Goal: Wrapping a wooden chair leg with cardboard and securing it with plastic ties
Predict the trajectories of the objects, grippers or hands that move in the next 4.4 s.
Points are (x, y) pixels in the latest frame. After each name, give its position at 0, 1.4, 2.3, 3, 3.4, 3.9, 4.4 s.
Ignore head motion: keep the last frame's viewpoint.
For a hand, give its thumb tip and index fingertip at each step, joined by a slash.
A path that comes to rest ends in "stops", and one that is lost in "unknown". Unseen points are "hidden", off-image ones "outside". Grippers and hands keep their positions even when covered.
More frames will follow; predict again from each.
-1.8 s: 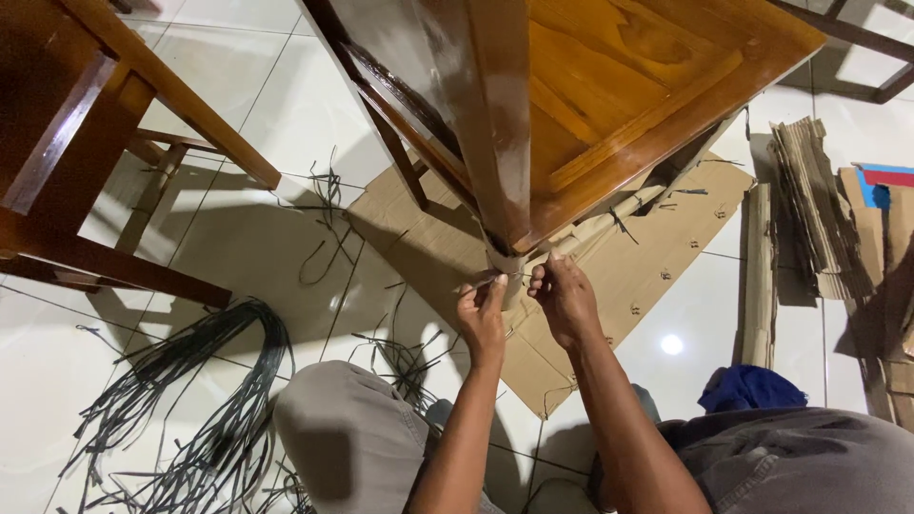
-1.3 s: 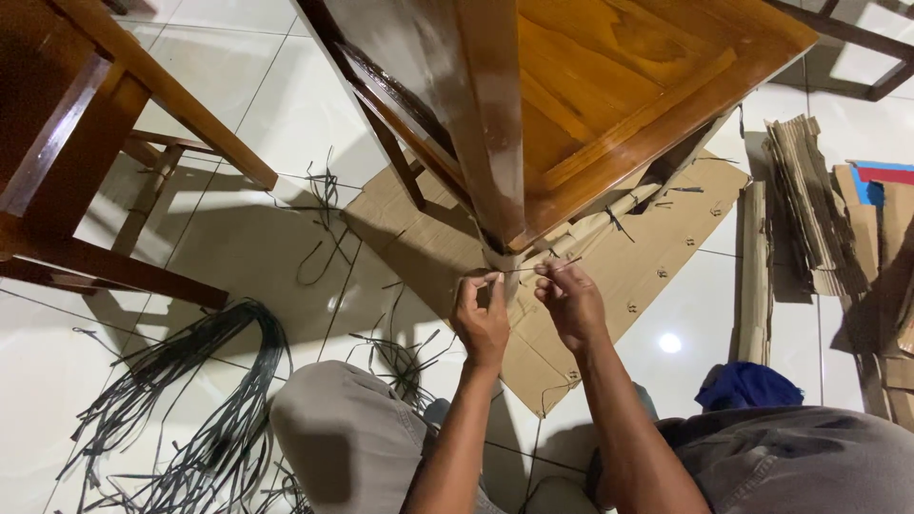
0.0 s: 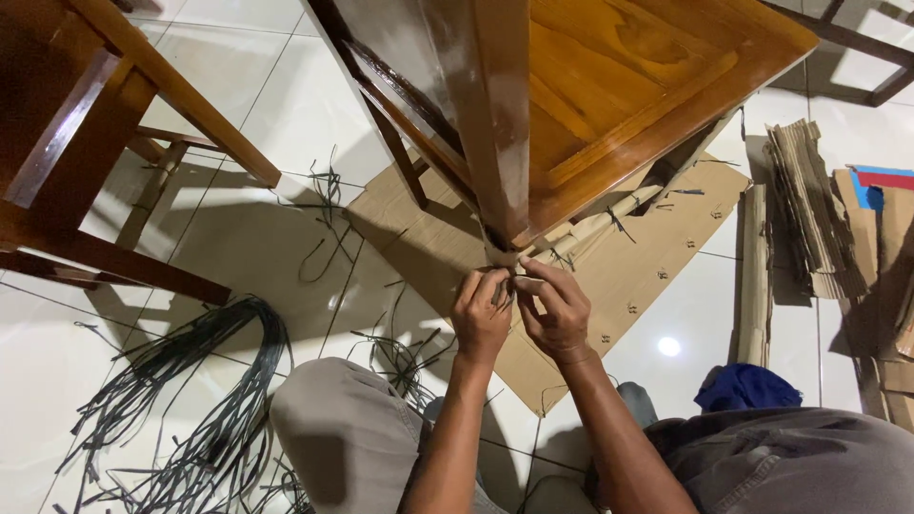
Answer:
black plastic tie: (510, 280) (506, 276) (506, 273) (510, 270) (512, 270) stops
left hand: (505, 279)/(510, 275) (506, 281)/(498, 280) (502, 280)/(502, 279) (493, 272)/(492, 268) (499, 273)/(491, 269) (502, 272)/(498, 274) (480, 274)/(477, 276)
right hand: (521, 280)/(516, 283) (516, 281)/(511, 277) (516, 283)/(512, 277) (534, 270)/(536, 261) (530, 274)/(532, 273) (550, 255)/(550, 272) (557, 252)/(555, 268)

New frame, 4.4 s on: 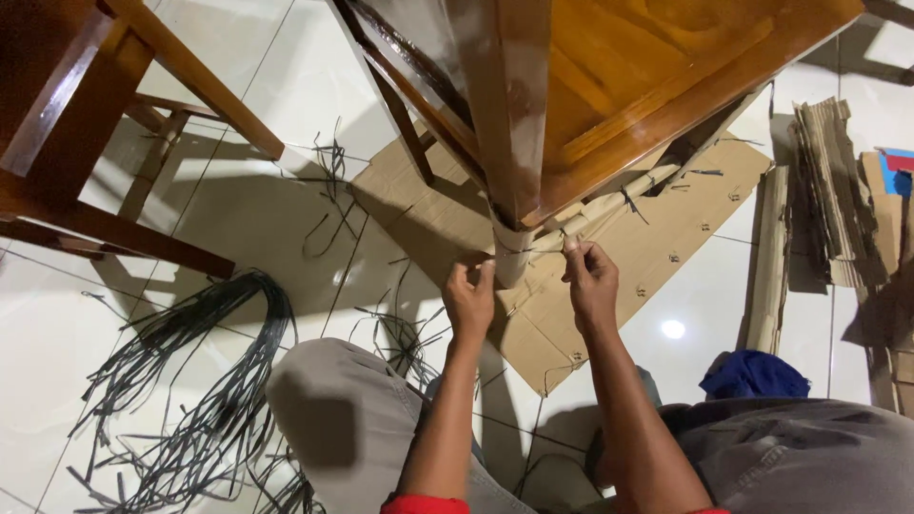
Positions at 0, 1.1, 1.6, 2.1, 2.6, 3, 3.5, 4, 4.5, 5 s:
black plastic tie: hidden hidden (384, 276) (474, 294) (509, 307) (513, 303) (575, 241) (545, 254) (534, 245) (527, 278)
left hand: (490, 262)/(486, 264) (411, 320)/(398, 317) (395, 277)/(386, 277) (475, 293)/(473, 291) (515, 325)/(511, 318) (500, 291)/(500, 293) (480, 241)/(471, 235) (488, 230)/(493, 226) (472, 251)/(473, 249) (514, 276)/(509, 277)
right hand: (570, 242)/(567, 258) (496, 330)/(502, 335) (495, 318)/(499, 324) (490, 292)/(483, 290) (510, 289)/(505, 292) (521, 308)/(518, 312) (603, 243)/(608, 258) (531, 236)/(534, 244) (550, 249)/(552, 257) (527, 285)/(523, 292)

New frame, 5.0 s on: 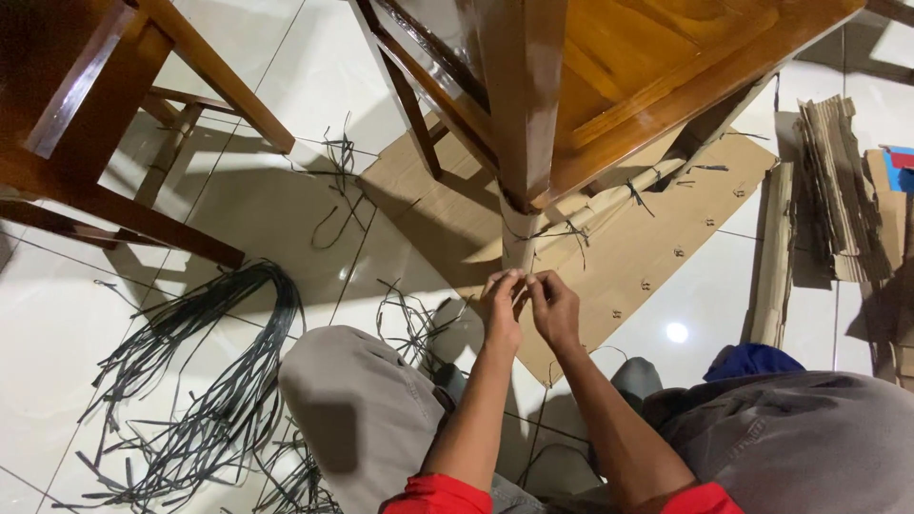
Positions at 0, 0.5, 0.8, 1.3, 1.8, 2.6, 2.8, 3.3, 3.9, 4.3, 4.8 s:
black plastic tie: (528, 273) (523, 272) (517, 271) (511, 270) (514, 264) (515, 260) (514, 258) (518, 263) (515, 258) (519, 260) (523, 269)
left hand: (516, 271)/(511, 272) (523, 273)/(521, 272) (517, 281)/(520, 280) (507, 281)/(509, 272) (510, 269)/(510, 267) (505, 257)/(510, 257) (505, 258)/(510, 256) (512, 277)/(512, 270) (497, 260)/(496, 255) (503, 276)/(504, 271) (526, 279)/(523, 275)
right hand: (529, 279)/(525, 286) (535, 278)/(530, 279) (515, 266)/(523, 268) (514, 271)/(515, 268) (522, 275)/(517, 267) (522, 265)/(523, 260) (519, 268)/(519, 263) (519, 268)/(521, 265) (532, 257)/(539, 260) (538, 259)/(545, 265) (524, 281)/(526, 283)

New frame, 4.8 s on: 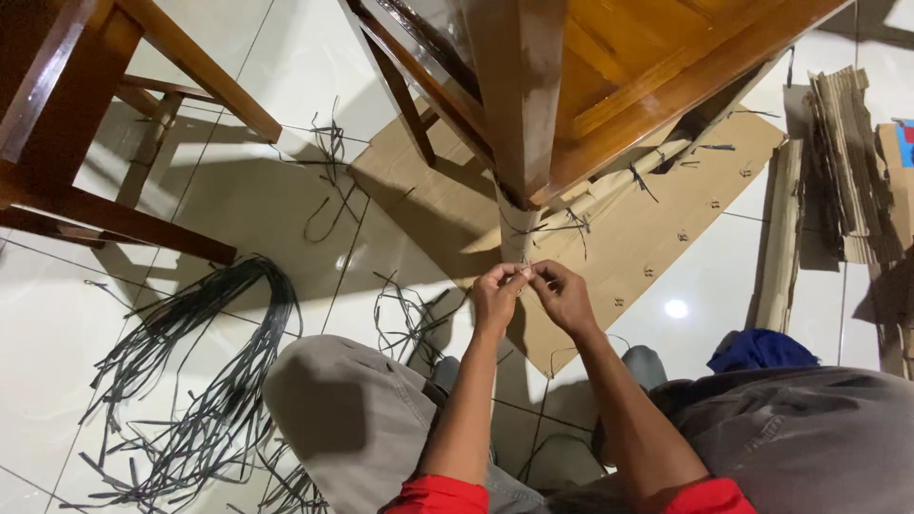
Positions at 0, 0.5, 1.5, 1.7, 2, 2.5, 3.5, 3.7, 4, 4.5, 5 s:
left hand: (528, 274)/(526, 269) (526, 282)/(527, 276) (515, 254)/(520, 260) stops
right hand: (526, 276)/(528, 279) (528, 262)/(527, 261) (525, 262)/(522, 258) (523, 259)/(521, 260) (527, 259)/(531, 254) stops

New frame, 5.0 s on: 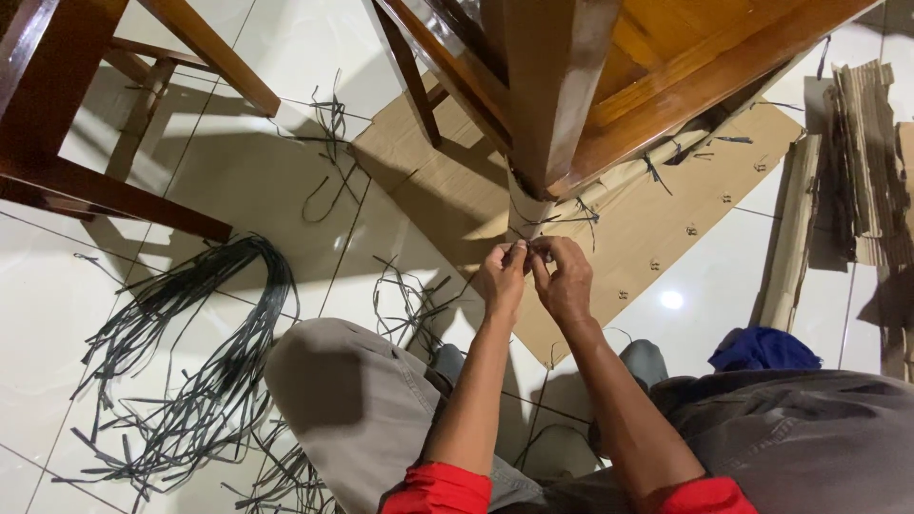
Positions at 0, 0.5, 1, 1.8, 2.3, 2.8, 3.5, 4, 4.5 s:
left hand: (523, 244)/(524, 252) (521, 245)/(520, 253) (520, 247)/(520, 250) (521, 255)/(521, 254) (509, 244)/(505, 243) (515, 245)/(514, 245) (532, 247)/(529, 246) (531, 247)/(529, 245) (465, 300)/(468, 300)
right hand: (534, 252)/(532, 248) (538, 257)/(534, 255) (534, 254)/(529, 254) (529, 254)/(529, 254) (536, 251)/(534, 251) (541, 257)/(545, 254) (530, 268)/(528, 269) (524, 276)/(525, 278) (511, 341)/(507, 333)

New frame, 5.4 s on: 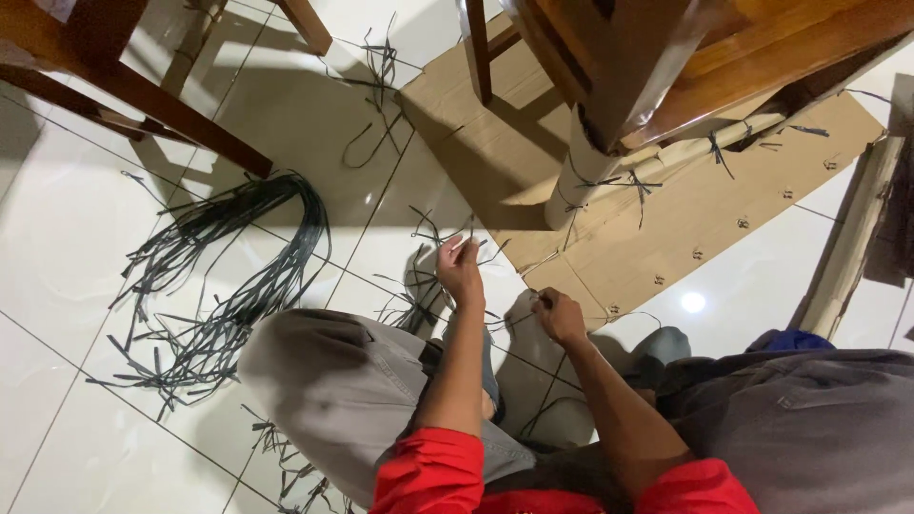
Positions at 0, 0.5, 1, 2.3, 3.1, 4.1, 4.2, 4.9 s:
black plastic tie: (470, 237) (553, 275) (617, 247) (546, 241) (549, 275) (551, 270) stops
left hand: (475, 241)/(460, 237) (548, 282)/(546, 273) (558, 270)/(558, 265) (518, 247)/(504, 243) (541, 283)/(542, 284) (538, 286)/(539, 274) (540, 290)/(540, 275) (546, 280)/(546, 279)
right hand: (536, 305)/(535, 298) (573, 250)/(559, 247) (637, 266)/(630, 271) (576, 256)/(572, 260) (557, 288)/(557, 287) (555, 267)/(557, 260) (555, 268)/(555, 263) (569, 286)/(560, 278)

